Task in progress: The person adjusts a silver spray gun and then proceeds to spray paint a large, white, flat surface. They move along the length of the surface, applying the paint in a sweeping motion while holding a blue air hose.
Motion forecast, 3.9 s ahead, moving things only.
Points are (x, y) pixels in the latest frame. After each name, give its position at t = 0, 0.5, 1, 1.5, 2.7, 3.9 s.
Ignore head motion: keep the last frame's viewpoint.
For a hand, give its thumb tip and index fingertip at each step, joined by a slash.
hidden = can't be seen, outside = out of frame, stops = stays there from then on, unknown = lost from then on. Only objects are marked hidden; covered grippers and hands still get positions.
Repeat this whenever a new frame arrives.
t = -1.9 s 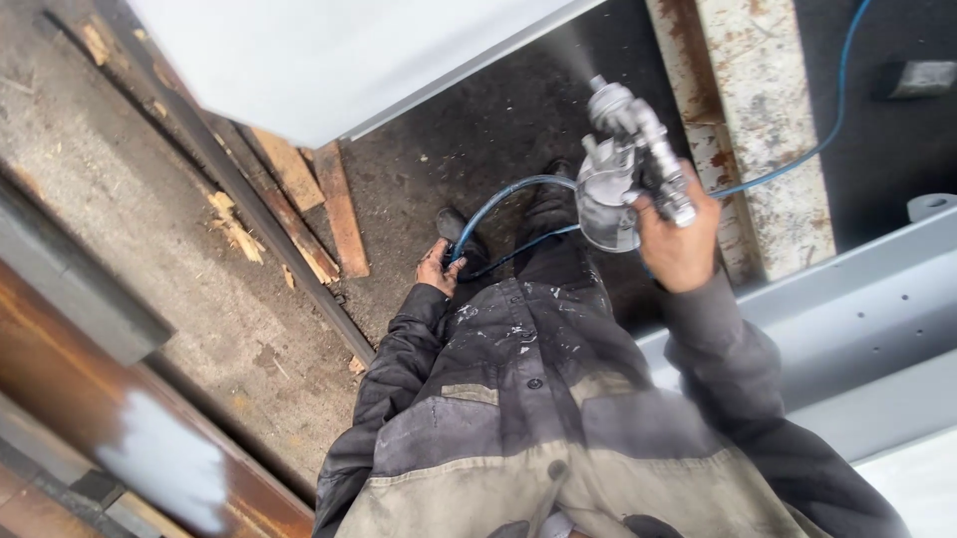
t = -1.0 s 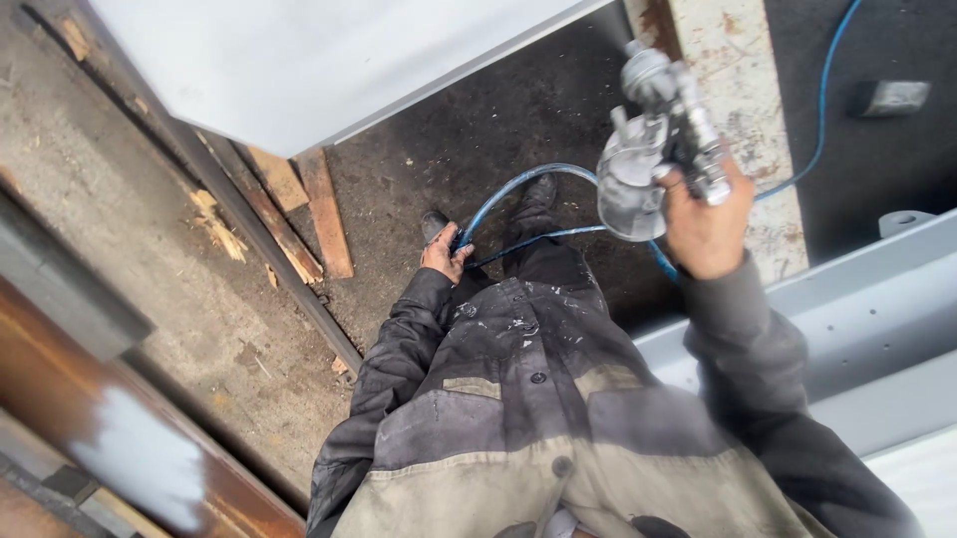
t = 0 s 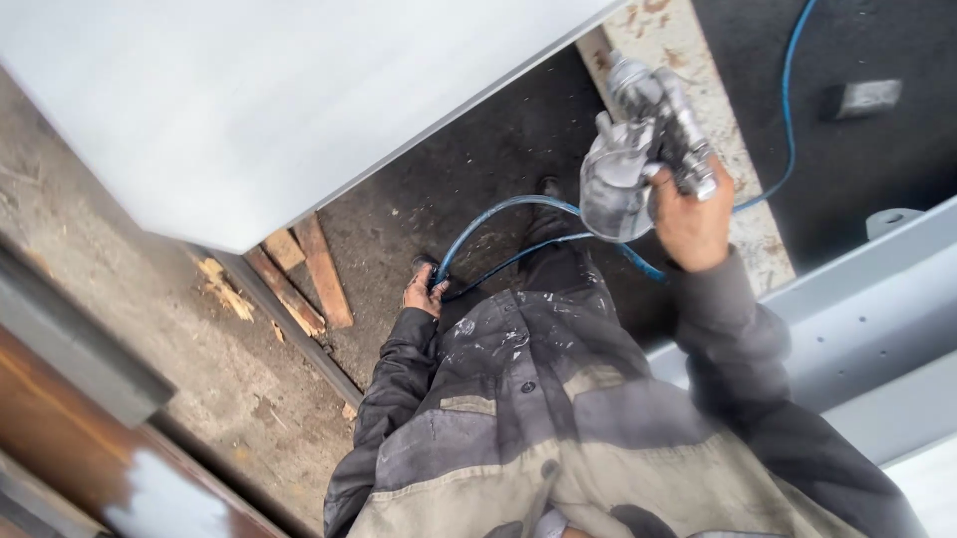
silver spray gun: (643, 143) (857, 81) (502, 247) (448, 286) (510, 237) (767, 129)
blue air hose: (526, 199) (573, 167) (402, 255) (373, 298) (393, 271) (523, 207)
left hand: (447, 283)/(433, 267) (466, 256)/(449, 235) (395, 343)/(378, 329) (393, 360)/(384, 354) (377, 365)/(370, 359) (427, 322)/(425, 313)
right hand: (642, 164)/(663, 153) (866, 95)/(870, 87) (506, 277)/(513, 251) (451, 312)/(459, 276) (513, 261)/(521, 250) (798, 148)/(822, 138)

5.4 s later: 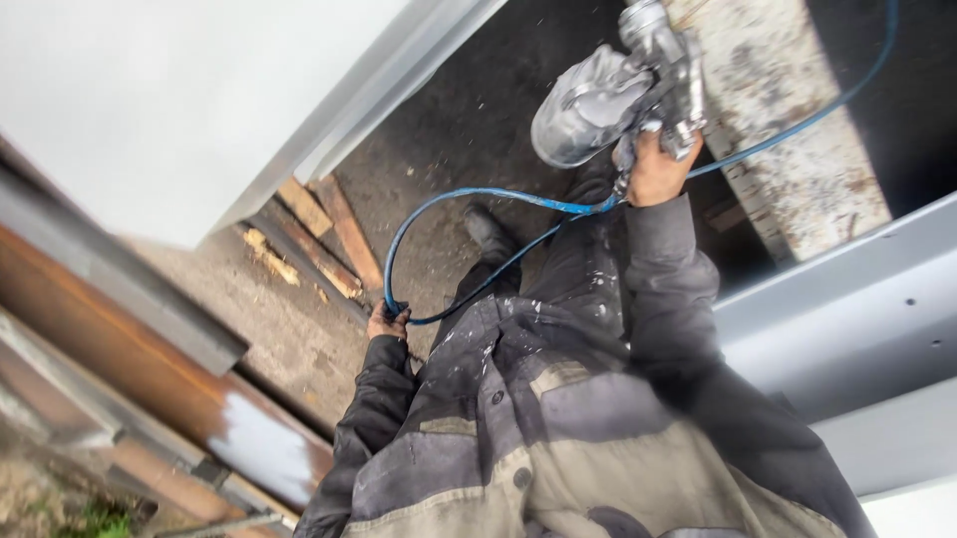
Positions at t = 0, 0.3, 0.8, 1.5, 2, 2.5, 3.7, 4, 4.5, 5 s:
silver spray gun: (628, 93) (741, 27) (465, 195) (421, 235) (711, 54) (551, 146) (634, 59) outside (764, 70) outside
blue air hose: (467, 191) (504, 169) (417, 239) (392, 252) (498, 170) (449, 218) (479, 182) (542, 135) (531, 192) (576, 124)
left hand: (406, 312)/(402, 305) (420, 294)/(416, 288) (400, 341)/(395, 336) (394, 343)/(388, 340) (423, 299)/(421, 291) (411, 324)/(407, 318) (411, 305)/(409, 297) (415, 273)/(420, 260) (398, 257)/(397, 243) (445, 232)/(436, 207)
right hand: (652, 125)/(670, 106) (747, 55)/(793, 49) (472, 225)/(481, 175) (426, 255)/(434, 242) (728, 89)/(757, 77) (564, 165)/(569, 154) (648, 91)/(649, 71) outside (793, 89)/(797, 82) outside

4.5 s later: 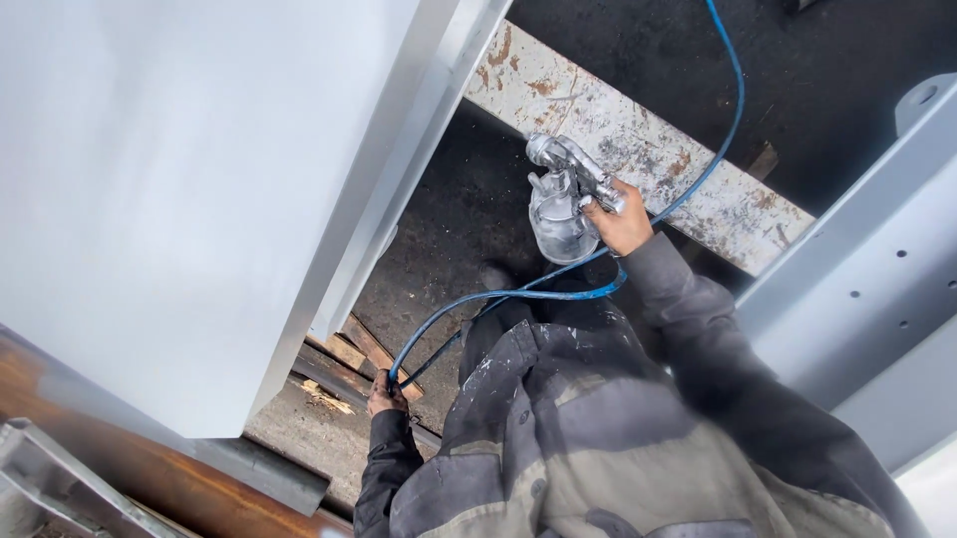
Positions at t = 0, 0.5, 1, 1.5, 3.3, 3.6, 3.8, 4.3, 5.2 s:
silver spray gun: (567, 194) (624, 85) (816, 54) hidden hidden hidden outside outside outside
blue air hose: (486, 294) (500, 235) (549, 229) (578, 127) (332, 148) (376, 101) (458, 67) (502, 32) (393, 18)
left hand: (394, 382)/(391, 370) (426, 349)/(414, 332) (421, 312)/(418, 303) (467, 268)/(437, 267) (582, 289)/(602, 296) (565, 293)/(585, 300) (571, 276)/(571, 293) (567, 248)/(561, 266) (531, 264)/(530, 273)
right hand: (589, 201)/(595, 193) (628, 110)/(645, 84) (872, 133)/(946, 30) unknown

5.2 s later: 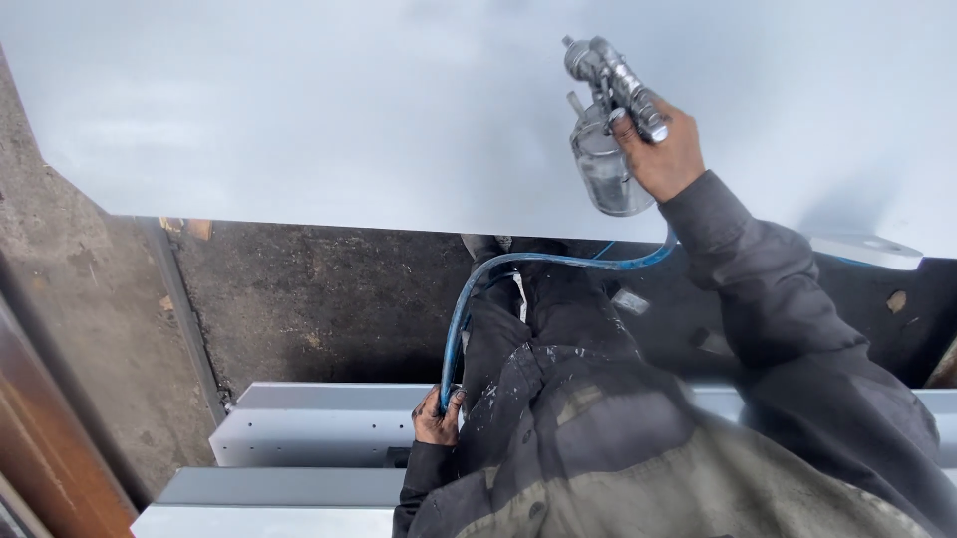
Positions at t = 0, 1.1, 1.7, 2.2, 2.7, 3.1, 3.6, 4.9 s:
silver spray gun: (610, 123) hidden (699, 49) (859, 112) (924, 166) (778, 87) (777, 98) (695, 106)
blue air hose: (511, 257) (623, 258) (499, 246) (557, 261) (605, 256) (523, 245) (518, 249) (490, 249)
left hand: (461, 394)/(457, 393) (456, 373)/(448, 368) (421, 389)/(426, 408) (423, 388)/(414, 401) (441, 373)/(431, 371) (423, 387)/(416, 381) stops

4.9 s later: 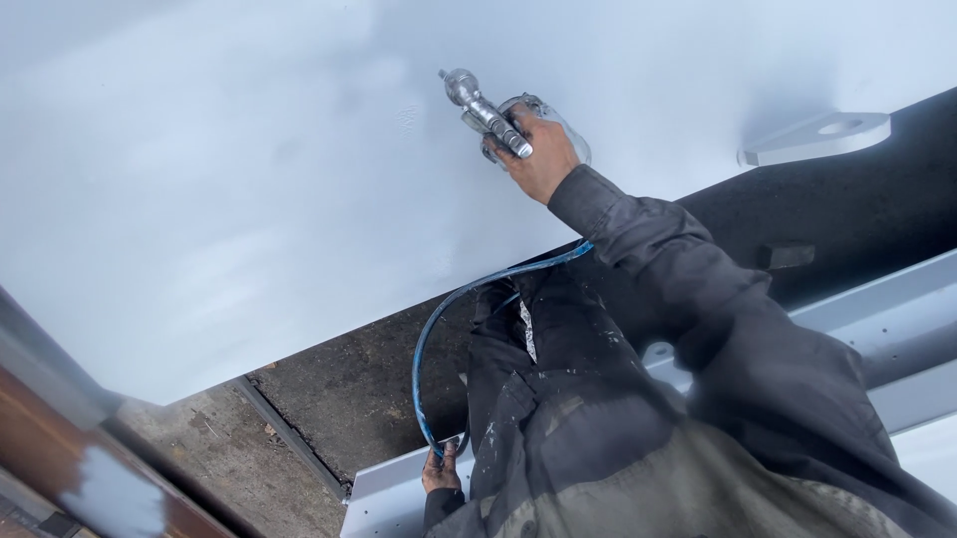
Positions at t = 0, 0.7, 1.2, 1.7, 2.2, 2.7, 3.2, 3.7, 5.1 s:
silver spray gun: (499, 127) (707, 77) (774, 86) (438, 162) (531, 123) (827, 115) (623, 136) (425, 197) (499, 178)
blue air hose: (464, 290) (524, 272) (549, 271) (438, 306) (475, 296) (560, 274) (499, 289) (423, 318) (444, 311)
right hand: (495, 140)/(505, 124) (713, 42)/(733, 25) (788, 51)/(808, 37) (441, 181)/(450, 159) (530, 145)/(542, 125) (852, 82)/(872, 68) (620, 142)/(635, 126) (428, 213)/(438, 194) (499, 197)/(510, 182)

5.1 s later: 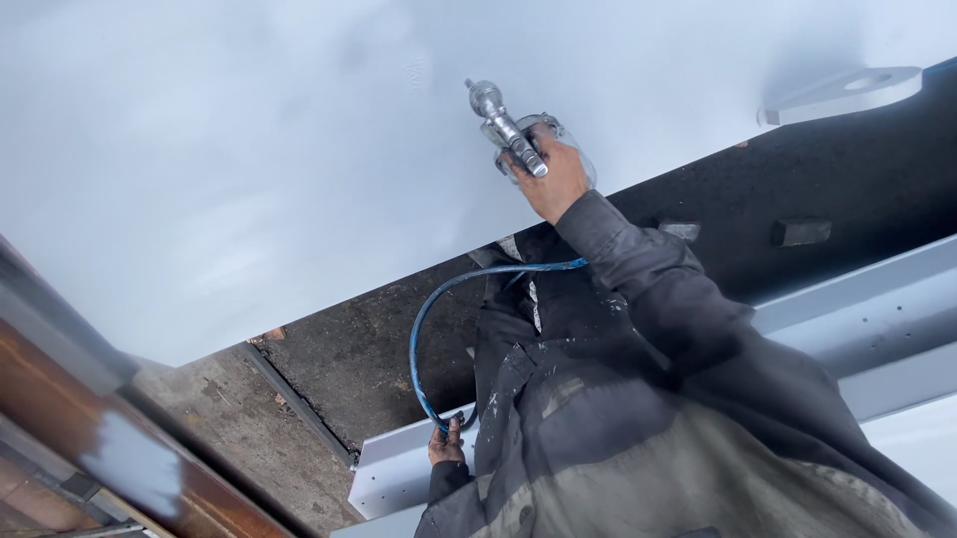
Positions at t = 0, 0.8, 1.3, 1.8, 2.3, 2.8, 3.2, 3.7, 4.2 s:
silver spray gun: (513, 134) (721, 94) (737, 106) (464, 180) (669, 108) (783, 117) (543, 155) (524, 154) (795, 117)
blue air hose: (453, 281) (511, 256) (527, 261) (433, 292) (496, 268) (535, 264) (456, 284) (445, 288) (534, 259)
left hand: (452, 417)/(456, 418) (448, 410)/(448, 410) (450, 404)/(444, 398) (446, 417)/(450, 419) (446, 411)/(445, 410) (447, 401)/(439, 398) (446, 413)/(449, 412) (445, 420)/(448, 420) (443, 405)/(438, 399)
right hand: (512, 155)/(525, 139) (728, 77)/(747, 62) (735, 100)/(754, 90) (466, 198)/(479, 182) (667, 107)/(684, 91) (792, 107)/(811, 99) (540, 178)/(555, 164) (523, 177)/(536, 156) (809, 96)/(839, 85)

